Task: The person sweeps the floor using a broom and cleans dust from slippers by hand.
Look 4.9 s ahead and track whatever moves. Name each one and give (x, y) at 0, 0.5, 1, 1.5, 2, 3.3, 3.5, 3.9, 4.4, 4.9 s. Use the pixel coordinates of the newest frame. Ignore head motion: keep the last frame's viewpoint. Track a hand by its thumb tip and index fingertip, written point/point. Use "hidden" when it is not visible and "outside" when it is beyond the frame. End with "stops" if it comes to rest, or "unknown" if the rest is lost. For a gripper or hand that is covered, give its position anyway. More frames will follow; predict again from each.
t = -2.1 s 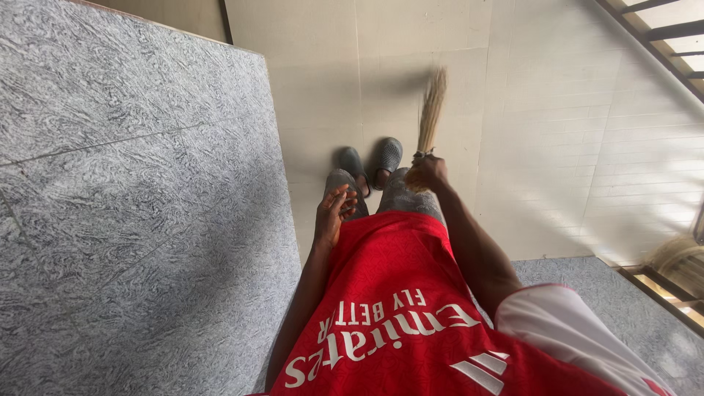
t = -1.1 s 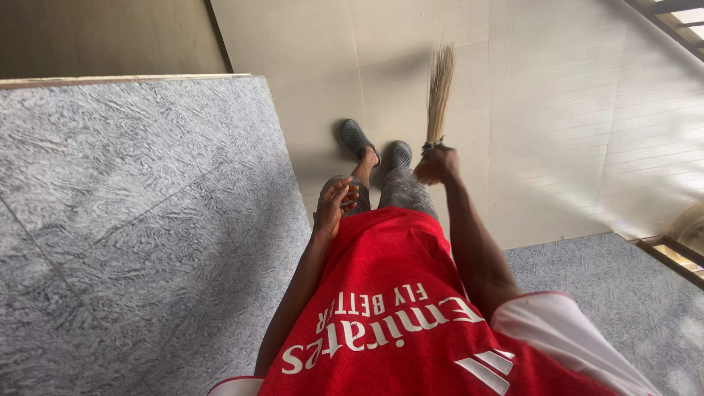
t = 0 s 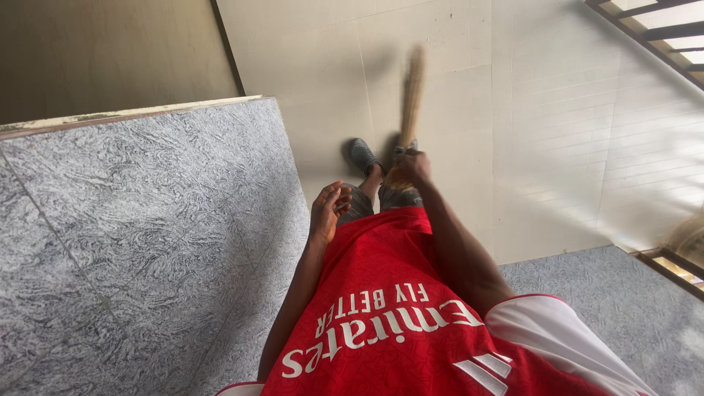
straw hand broom: (410, 116) (390, 106) (407, 83) (405, 77) (400, 61) (350, 58) (383, 43) (420, 14) (361, 13) outside
left hand: (337, 188)/(342, 183) (333, 174)/(335, 168) (360, 141)/(362, 135) (357, 146)/(359, 140) (351, 119)/(355, 113) (318, 82)/(324, 78) (307, 79)/(312, 77) (298, 72)/(304, 71) (307, 48)/(314, 45) (328, 34)/(333, 31)
right hand: (397, 158)/(398, 156) (391, 161)/(392, 153) (409, 139)/(409, 134) (410, 121)/(408, 122) (399, 116)/(397, 114) (359, 103)/(355, 101) (384, 87)/(384, 90) (406, 60)/(405, 60) (367, 68)/(364, 63) (413, 34)/(412, 36)

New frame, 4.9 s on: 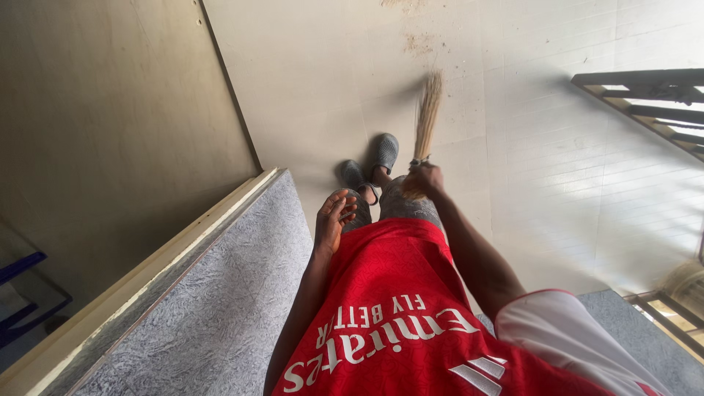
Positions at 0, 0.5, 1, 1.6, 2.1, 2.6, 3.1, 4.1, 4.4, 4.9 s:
straw hand broom: (425, 132) (372, 134) (422, 118) (377, 105) (393, 93) (361, 96) (369, 82) (379, 51) (314, 77) (399, 36)
left hand: (343, 200)/(346, 192) (341, 199)/(344, 191) (338, 183)/(342, 176) (321, 168)/(326, 162) (314, 152)/(320, 148) (295, 143)/(302, 139) (293, 135)/(299, 132) (282, 124)/(289, 119) (287, 123)/(294, 119) (300, 97)/(306, 92)
right hand: (412, 167)/(411, 164) (374, 165)/(373, 166) (406, 155)/(405, 154) (380, 140)/(382, 146) (386, 145)/(386, 141) (362, 133)/(364, 139) (366, 135)/(366, 129) (368, 98)/(367, 94) (330, 107)/(331, 107) (384, 81)/(382, 79)

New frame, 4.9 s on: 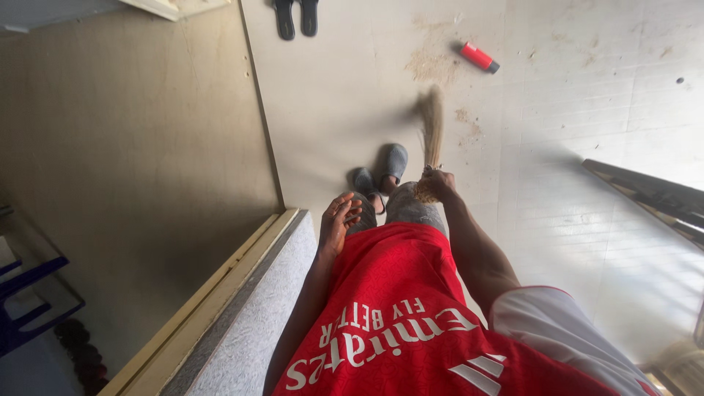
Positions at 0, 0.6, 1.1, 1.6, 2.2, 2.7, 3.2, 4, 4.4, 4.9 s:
straw hand broom: (433, 143) (378, 140) (438, 126) (352, 127) (421, 112) (348, 108) (414, 98) (418, 79) (378, 70) (408, 60)
left hand: (348, 202)/(352, 195) (345, 201)/(349, 194) (338, 181)/(342, 173) (317, 165)/(322, 159) (306, 143)/(313, 139) (302, 136)/(309, 132) (296, 129)/(304, 125) (317, 110)/(323, 106) (331, 100)/(336, 96) (323, 97)/(328, 94)
right hand: (416, 178)/(414, 174) (383, 172)/(381, 172) (422, 155)/(421, 155) (357, 163)/(354, 160) (411, 141)/(406, 145) (349, 138)/(350, 142) (395, 130)/(394, 128) (400, 117)/(401, 118) (377, 123)/(375, 119) (405, 93)/(405, 98)

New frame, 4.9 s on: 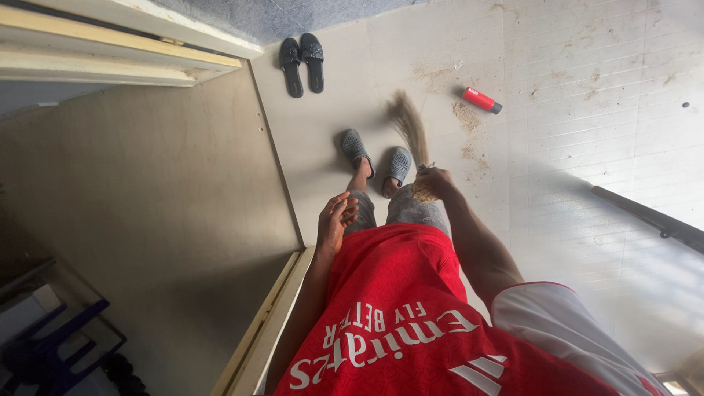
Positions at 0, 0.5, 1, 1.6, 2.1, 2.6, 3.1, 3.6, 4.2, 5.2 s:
straw hand broom: (417, 143) (380, 133) (416, 128) (353, 129) (419, 116) (353, 114) (431, 100) (386, 86) (434, 71) (445, 56)
left hand: (344, 202)/(347, 195) (337, 177)/(342, 171) (316, 163)/(322, 158) (310, 144)/(317, 141) (297, 143)/(305, 139) (309, 144)/(316, 141) (315, 125)/(321, 122) (356, 96)/(361, 94) (376, 82)/(382, 82) (368, 5)/(375, 11)
right hand: (416, 173)/(416, 176) (381, 172)/(379, 171) (410, 155)/(408, 158) (356, 162)/(352, 158) (408, 141)/(407, 146) (353, 144)/(356, 144) (422, 128)/(416, 132) (382, 116)/(383, 122) (415, 113)/(412, 112) (409, 84)/(408, 84)

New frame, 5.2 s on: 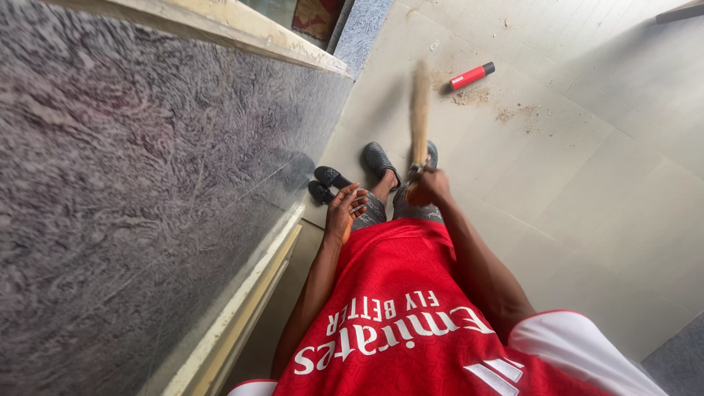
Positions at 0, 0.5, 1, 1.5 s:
straw hand broom: (419, 132) (386, 141) (413, 103) (387, 123)
left hand: (353, 192)/(358, 186) (334, 188)/(340, 183) (333, 178)/(338, 173) (338, 171)/(344, 165)
right hand: (416, 174)/(415, 172) (394, 160)/(401, 166) (404, 143)/(403, 142) (391, 138)/(397, 142)

